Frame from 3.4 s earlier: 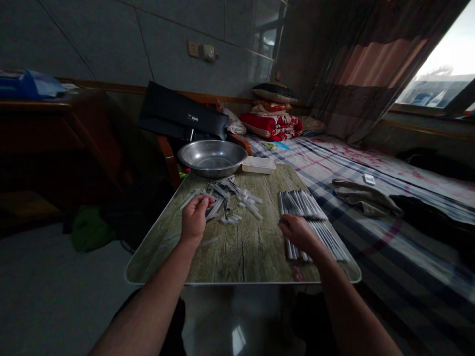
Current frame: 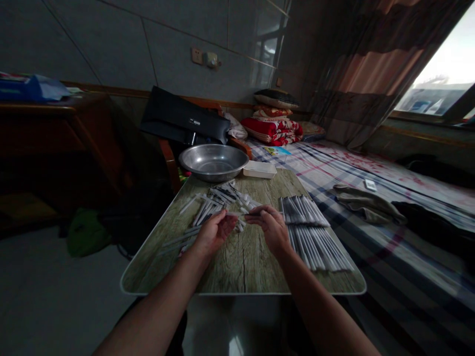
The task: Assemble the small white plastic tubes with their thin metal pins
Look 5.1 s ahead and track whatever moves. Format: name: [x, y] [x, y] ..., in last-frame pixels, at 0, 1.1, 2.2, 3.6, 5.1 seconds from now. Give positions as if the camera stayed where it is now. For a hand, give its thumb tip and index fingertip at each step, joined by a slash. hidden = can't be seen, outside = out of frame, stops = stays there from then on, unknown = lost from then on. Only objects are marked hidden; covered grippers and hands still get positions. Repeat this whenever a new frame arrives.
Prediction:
white plastic tube: [229, 214] [228, 214] [233, 214] [232, 218] [218, 215]
left hand: [226, 213]/[227, 212] [223, 213]/[225, 211] [229, 214]/[230, 211] [232, 215]/[230, 213] [216, 209]/[217, 211]
right hand: [261, 211]/[255, 213] [253, 226]/[250, 225] [250, 218]/[252, 216] [251, 216]/[253, 227] [250, 234]/[241, 227]

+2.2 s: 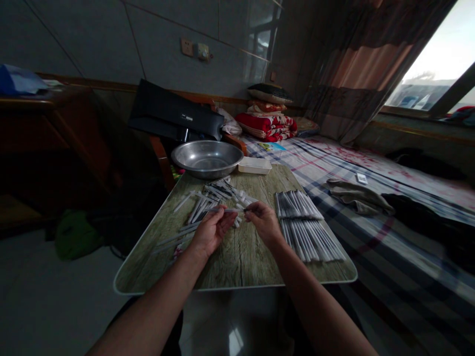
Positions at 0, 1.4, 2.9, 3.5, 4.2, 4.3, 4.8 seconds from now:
white plastic tube: [228, 210] [227, 214] [213, 212] [220, 216] [236, 223] [240, 222] [241, 226]
left hand: [224, 210]/[225, 207] [227, 211]/[225, 210] [211, 205]/[212, 208] [224, 211]/[223, 211] [240, 224]/[246, 229] [240, 226]/[245, 231] [244, 232]/[250, 233]
right hand: [246, 214]/[247, 211] [246, 212]/[248, 222] [245, 230]/[236, 222] [245, 216]/[243, 216] [249, 210]/[245, 211] [251, 206]/[245, 214] [252, 210]/[236, 226]

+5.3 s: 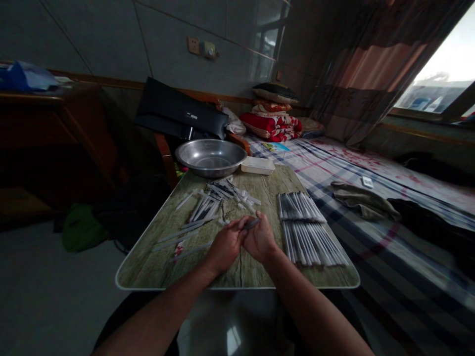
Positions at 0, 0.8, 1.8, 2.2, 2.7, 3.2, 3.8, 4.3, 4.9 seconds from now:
white plastic tube: [248, 225] [250, 238] [325, 246] hidden hidden hidden hidden hidden hidden
white plastic tube: hidden hidden hidden hidden hidden hidden [211, 210] [214, 223] [221, 216]
left hand: [247, 231]/[255, 220] [249, 239]/[249, 237] [220, 211]/[224, 206] [195, 203]/[197, 200] [194, 219]/[196, 219] [194, 225]/[195, 225] [205, 212]/[209, 211] [206, 226]/[207, 228] [213, 222]/[212, 225]
right hand: [257, 210]/[244, 228] [257, 244]/[253, 244] [329, 250]/[327, 249] [320, 236]/[321, 237] [259, 239]/[257, 241] [252, 241]/[249, 242] [251, 239]/[248, 241] [251, 240]/[248, 241] [250, 238]/[247, 237]

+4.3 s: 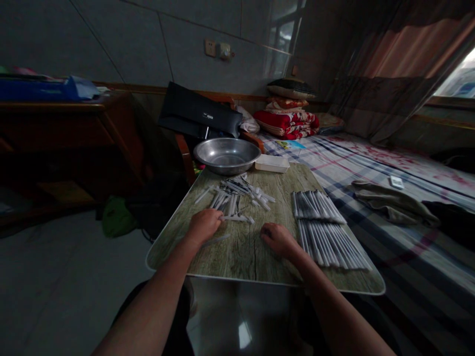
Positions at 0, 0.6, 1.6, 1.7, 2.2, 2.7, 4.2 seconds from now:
white plastic tube: [229, 218] [236, 211] [249, 216] [250, 217] [253, 214] [238, 216] [200, 188]
left hand: [221, 220]/[222, 222] [228, 217]/[227, 219] [252, 220]/[248, 228] [253, 221]/[248, 229] [249, 220]/[249, 224] [246, 217]/[245, 223] [207, 193]/[208, 193]
right hand: [265, 237]/[262, 237] [264, 234]/[261, 233] [306, 197]/[302, 198] [306, 197]/[302, 198] [299, 200]/[304, 196] [269, 211]/[264, 206] [259, 225]/[255, 220]

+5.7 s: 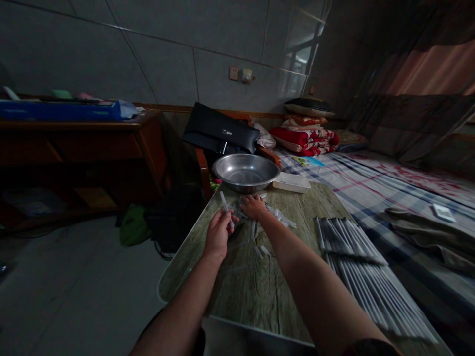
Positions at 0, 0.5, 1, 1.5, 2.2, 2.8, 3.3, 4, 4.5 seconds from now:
white plastic tube: [226, 209] [222, 208] [213, 207] [230, 210] [270, 253] [269, 254] [269, 251] stops
left hand: [232, 212]/[232, 213] [227, 213]/[228, 214] [220, 210]/[220, 210] [235, 216]/[236, 216] [278, 260]/[281, 262] [273, 259]/[277, 261] [268, 254]/[275, 251] stops
right hand: [240, 206]/[242, 199] [248, 218]/[249, 211] [243, 208]/[238, 206] [257, 204]/[252, 205] [300, 241]/[300, 235] [295, 246]/[292, 240] [298, 239]/[301, 255] [291, 248]/[292, 246] [290, 248]/[292, 252]

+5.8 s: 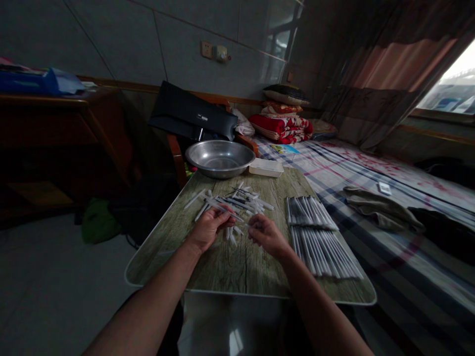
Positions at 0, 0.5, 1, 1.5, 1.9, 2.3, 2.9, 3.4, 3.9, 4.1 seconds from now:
white plastic tube: [224, 211] [225, 210] [226, 212] [231, 216] [234, 220] [234, 220] [258, 228] [337, 259] [332, 263] [330, 261]
small translucent plastic cap: [250, 225] [251, 226] [251, 226] [245, 226] [246, 231] [248, 236] hidden hidden hidden hidden
left hand: [232, 214]/[229, 211] [232, 215]/[229, 212] [231, 212]/[230, 213] [237, 216]/[234, 216] [243, 221]/[239, 221] [242, 224]/[240, 224] [246, 225]/[248, 221] [235, 216]/[235, 212] stops
right hand: [248, 232]/[250, 228] [249, 230]/[250, 227] [250, 230]/[251, 227] [246, 230]/[244, 233] [247, 235]/[245, 241] [247, 238]/[248, 244] [269, 250]/[270, 251] [337, 264]/[344, 274] [327, 261]/[335, 272] [324, 256]/[331, 267]

